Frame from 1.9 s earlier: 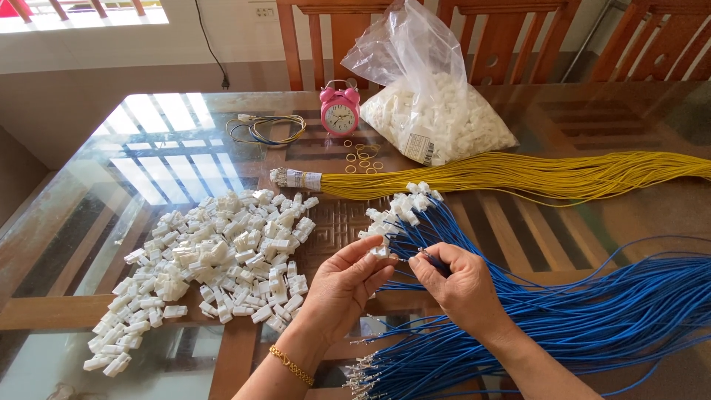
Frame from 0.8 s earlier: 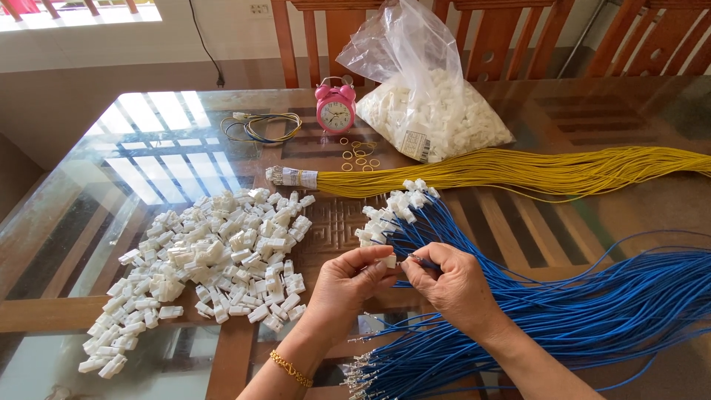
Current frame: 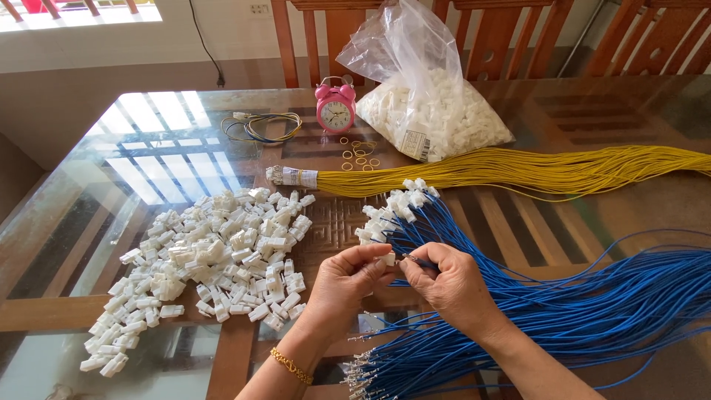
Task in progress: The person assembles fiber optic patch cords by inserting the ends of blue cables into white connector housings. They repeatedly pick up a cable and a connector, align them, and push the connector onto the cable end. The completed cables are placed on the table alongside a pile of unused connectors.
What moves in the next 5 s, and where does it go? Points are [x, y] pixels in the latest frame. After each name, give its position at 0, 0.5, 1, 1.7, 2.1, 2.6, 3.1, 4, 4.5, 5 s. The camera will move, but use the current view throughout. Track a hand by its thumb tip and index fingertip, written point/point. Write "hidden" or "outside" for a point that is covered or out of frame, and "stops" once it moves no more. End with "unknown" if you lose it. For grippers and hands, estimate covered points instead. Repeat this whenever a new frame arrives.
white connector housing: [387, 259] [392, 263] [365, 292] [365, 292] [365, 292] [365, 292] hidden hidden hidden hidden
left hand: [387, 263]/[391, 250] [392, 266]/[396, 254] [311, 235]/[313, 216] [318, 218]/[316, 217] [392, 240]/[400, 234] [391, 241]/[393, 247] [399, 249]/[400, 247] [401, 255]/[399, 268] [398, 252]/[393, 265] [395, 255]/[400, 266]
right hand: [402, 265]/[403, 271] [399, 268]/[396, 269] [431, 229]/[419, 224] [414, 251]/[413, 255] [406, 257]/[408, 263] [411, 255]/[403, 247] [408, 258]/[403, 252] [409, 255]/[410, 257] [404, 261]/[401, 252] [405, 262]/[399, 253]

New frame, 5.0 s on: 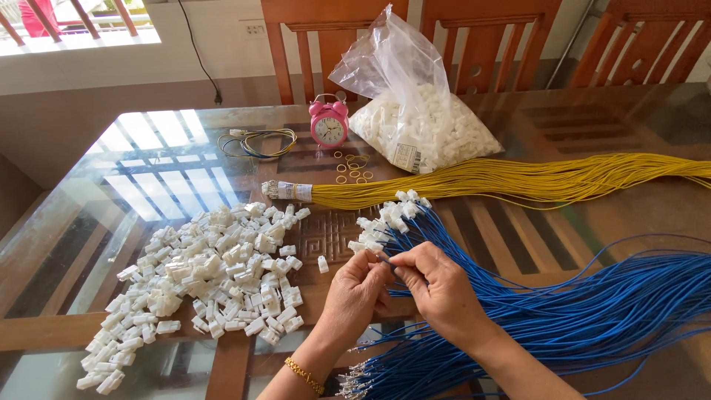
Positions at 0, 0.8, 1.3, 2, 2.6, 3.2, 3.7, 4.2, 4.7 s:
left hand: [387, 265]/[391, 276] [393, 265]/[395, 279] [389, 268]/[395, 285] [391, 263]/[395, 279] [395, 266]/[396, 256] [392, 266]/[388, 246] [397, 268]/[393, 250] [397, 268]/[391, 250] [396, 267]/[386, 253]
right hand: [396, 272]/[390, 263] [401, 263]/[400, 264] [403, 268]/[396, 265] [403, 263]/[400, 261] [404, 261]/[400, 264] [403, 265]/[401, 265] [406, 260]/[401, 264] [406, 262]/[407, 272] [402, 264]/[401, 270]

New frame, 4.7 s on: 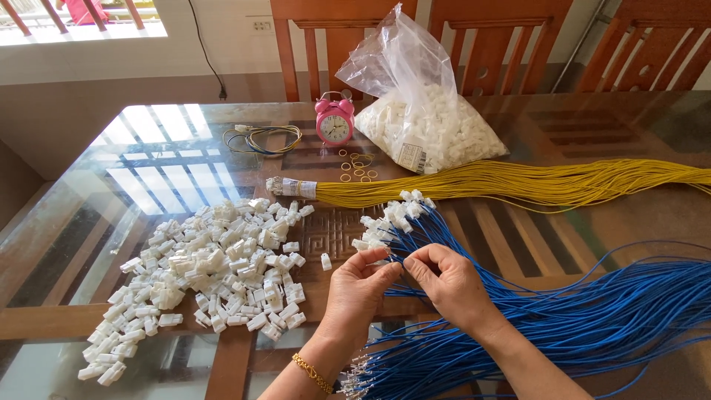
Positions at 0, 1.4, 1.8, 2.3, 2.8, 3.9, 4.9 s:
small bunch of blue cables: [513, 296] [513, 296] [513, 296] [513, 296] [492, 284] [508, 294] [508, 294]
left hand: [400, 266]/[390, 252] [397, 263]/[390, 257] [395, 263]/[391, 257] [398, 265]/[389, 243] [388, 264]/[382, 246] stops

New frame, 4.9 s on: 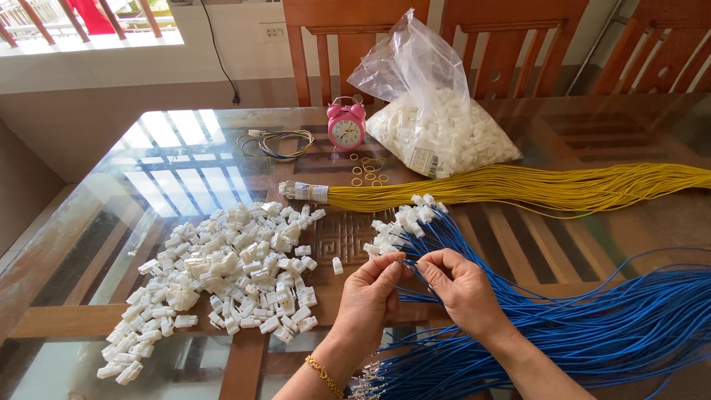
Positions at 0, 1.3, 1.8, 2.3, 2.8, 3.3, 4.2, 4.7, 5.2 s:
left hand: [399, 265]/[405, 257] [408, 272]/[400, 252] [412, 273]/[415, 268] [412, 273]/[406, 255] [400, 264]/[394, 253] [392, 273]/[376, 239] [390, 260]/[386, 246] stops

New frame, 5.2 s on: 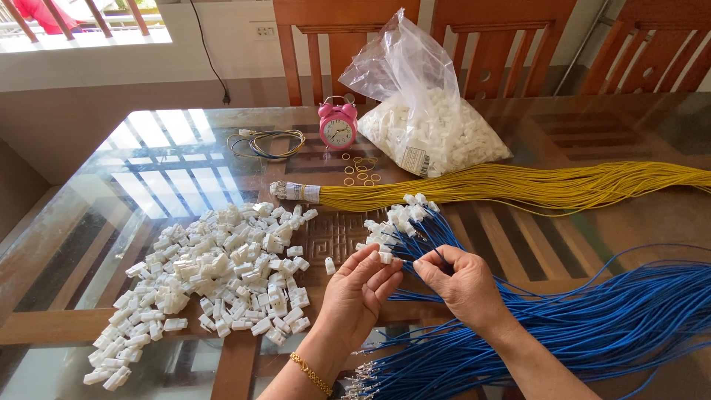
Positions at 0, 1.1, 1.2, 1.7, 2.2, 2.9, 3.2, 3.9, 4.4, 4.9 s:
white connector housing: [384, 257] [387, 259] [384, 256] [384, 256] [383, 256] [386, 259] [389, 261] [392, 265] [395, 268] [381, 258]
small bunch of blue cables: [524, 300] [529, 299] [532, 300] [533, 301] [524, 296] [523, 295] [518, 297] [517, 300] [515, 295] [505, 289]
left hand: [378, 255]/[376, 246] [377, 257]/[384, 247] [376, 256]/[383, 246] [375, 255]/[378, 246] [374, 254]/[379, 247] [377, 256]/[383, 249] [381, 258]/[385, 250] [387, 261]/[390, 255] [388, 262]/[392, 258] [383, 258]/[382, 249]
right hand: [416, 265]/[418, 274] [419, 263]/[423, 271] [421, 263]/[424, 269] [419, 269]/[423, 279] [417, 271]/[419, 278] [415, 271]/[413, 272] [412, 275]/[407, 265] [409, 276]/[409, 274] [411, 273]/[411, 275] [398, 263]/[399, 262]

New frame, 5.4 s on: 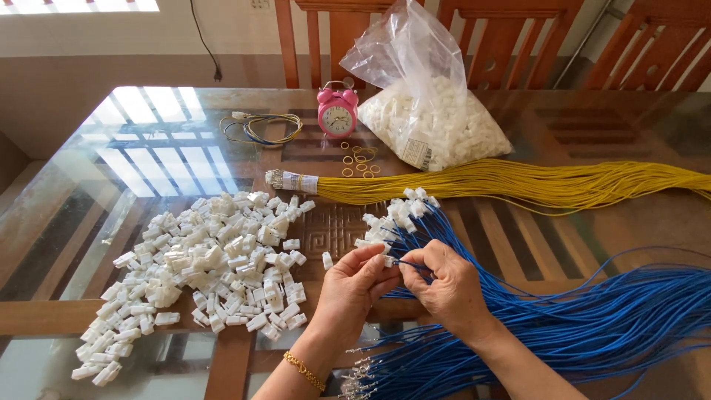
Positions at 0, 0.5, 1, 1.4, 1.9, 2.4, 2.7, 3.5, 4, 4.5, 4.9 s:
white connector housing: [387, 261] [386, 260] [387, 259] [387, 259] [387, 259] [388, 260] [390, 262] [362, 304] stops
white connector housing: [327, 260] [327, 260] [327, 260] [327, 260] [327, 260] [327, 260] [327, 260] [327, 260] [342, 254] [360, 247] [374, 251]
left hand: [381, 257]/[385, 248] [378, 257]/[382, 249] [379, 256]/[383, 249] [379, 256]/[383, 249] [379, 256]/[382, 248] [380, 256]/[383, 250] [383, 258]/[386, 252] [297, 238]/[302, 225] [319, 266]/[324, 269] [366, 249]/[368, 232] [377, 258]/[377, 238]
right hand: [403, 268]/[402, 264] [402, 270]/[404, 267] [404, 270]/[405, 265] [406, 268]/[407, 267] [405, 268]/[406, 266] [401, 271]/[401, 267] [402, 273]/[403, 269] [434, 236]/[428, 222] [408, 262]/[405, 256] [408, 263]/[405, 262] [407, 264]/[407, 270]

